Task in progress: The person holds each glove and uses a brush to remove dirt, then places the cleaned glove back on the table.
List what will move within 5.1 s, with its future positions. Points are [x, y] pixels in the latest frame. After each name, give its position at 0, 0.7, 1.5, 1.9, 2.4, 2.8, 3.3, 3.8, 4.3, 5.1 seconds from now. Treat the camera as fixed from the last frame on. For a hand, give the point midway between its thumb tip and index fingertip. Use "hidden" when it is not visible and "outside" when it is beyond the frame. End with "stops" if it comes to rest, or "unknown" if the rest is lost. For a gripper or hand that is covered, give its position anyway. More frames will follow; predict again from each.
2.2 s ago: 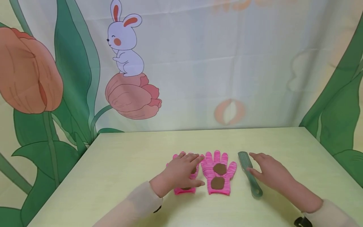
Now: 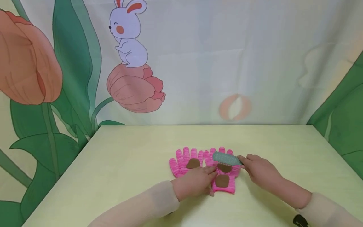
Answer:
green scrub brush: [237, 161] [244, 162] [244, 163] [241, 166] [237, 163] [247, 167] [238, 168] [248, 167] [239, 167] [242, 165]
right hand: [230, 158] [234, 160] [236, 160] [233, 162] [230, 160] [238, 163] [230, 163] [238, 164] [231, 163] [234, 162]

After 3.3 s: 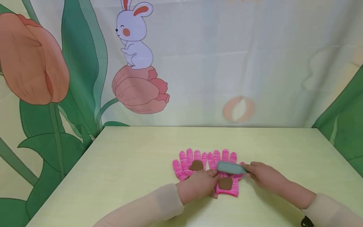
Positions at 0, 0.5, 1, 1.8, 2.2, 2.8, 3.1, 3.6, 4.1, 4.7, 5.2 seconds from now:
green scrub brush: [242, 170] [251, 169] [243, 169] [246, 167] [250, 170] [243, 168] [248, 170] [242, 169] [251, 171] [243, 168] [253, 170]
right hand: [234, 165] [242, 166] [235, 165] [238, 164] [241, 166] [235, 164] [239, 166] [234, 165] [242, 167] [236, 164] [245, 167]

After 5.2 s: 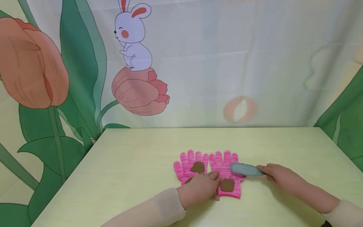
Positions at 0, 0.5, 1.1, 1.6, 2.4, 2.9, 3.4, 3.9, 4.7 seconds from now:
green scrub brush: [255, 171] [247, 168] [254, 173] [242, 171] [282, 170] [258, 167] [239, 183] [251, 180] [250, 181]
brown clay dirt piece: hidden hidden [245, 165] [251, 168] [261, 172] [266, 170] [272, 168] stops
left hand: [212, 180] [213, 180] [212, 180] [213, 180] [213, 180] [210, 186] [210, 191] stops
right hand: [246, 167] [238, 164] [245, 169] [235, 166] [271, 166] [250, 165] [233, 175] [243, 174] [241, 176]

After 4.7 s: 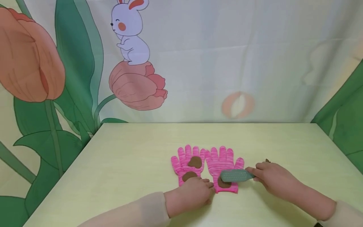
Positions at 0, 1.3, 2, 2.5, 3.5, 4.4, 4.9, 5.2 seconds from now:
green scrub brush: [246, 175] [245, 175] [245, 176] [244, 178] [247, 178] [241, 169] [252, 168] [246, 166]
brown clay dirt piece: [225, 182] [225, 182] [225, 182] [226, 183] [228, 183] [226, 179] [232, 174] [231, 177]
right hand: [237, 170] [237, 170] [237, 170] [238, 172] [239, 172] [234, 166] [243, 165] [238, 163]

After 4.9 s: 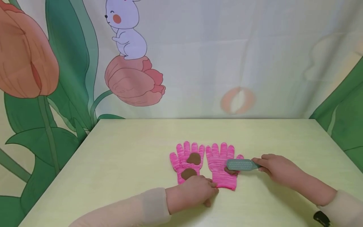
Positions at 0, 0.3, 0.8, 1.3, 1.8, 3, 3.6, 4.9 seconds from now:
pink knit glove: [223, 166] [223, 166] [223, 166] [223, 166] [223, 166] [227, 168] [225, 165] [227, 133]
green scrub brush: [251, 165] [245, 162] [248, 175] [250, 163] [245, 171] [289, 149] [252, 154] [274, 146]
brown clay dirt piece: [231, 171] [230, 174] [237, 172] [245, 171] hidden [266, 162] stops
left hand: [207, 189] [209, 187] [208, 186] [208, 186] [207, 187] [214, 182] [224, 171] [210, 131]
right hand: [242, 161] [237, 160] [241, 169] [243, 161] [238, 166] [278, 149] [245, 152] [265, 146]

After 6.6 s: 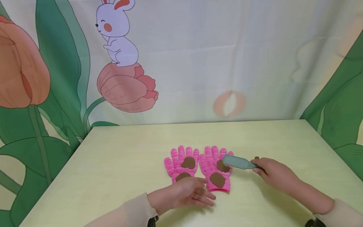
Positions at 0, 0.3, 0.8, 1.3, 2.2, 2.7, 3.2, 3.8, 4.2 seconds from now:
green scrub brush: [246, 164] [238, 162] [237, 165] [240, 160] [235, 165] [236, 160] [243, 165] [237, 166] [246, 161]
left hand: [201, 177] [199, 173] [206, 170] [204, 171] [202, 174] stops
right hand: [240, 161] [232, 159] [231, 161] [233, 157] [229, 160] [229, 156] [236, 160] [230, 160] [237, 157]

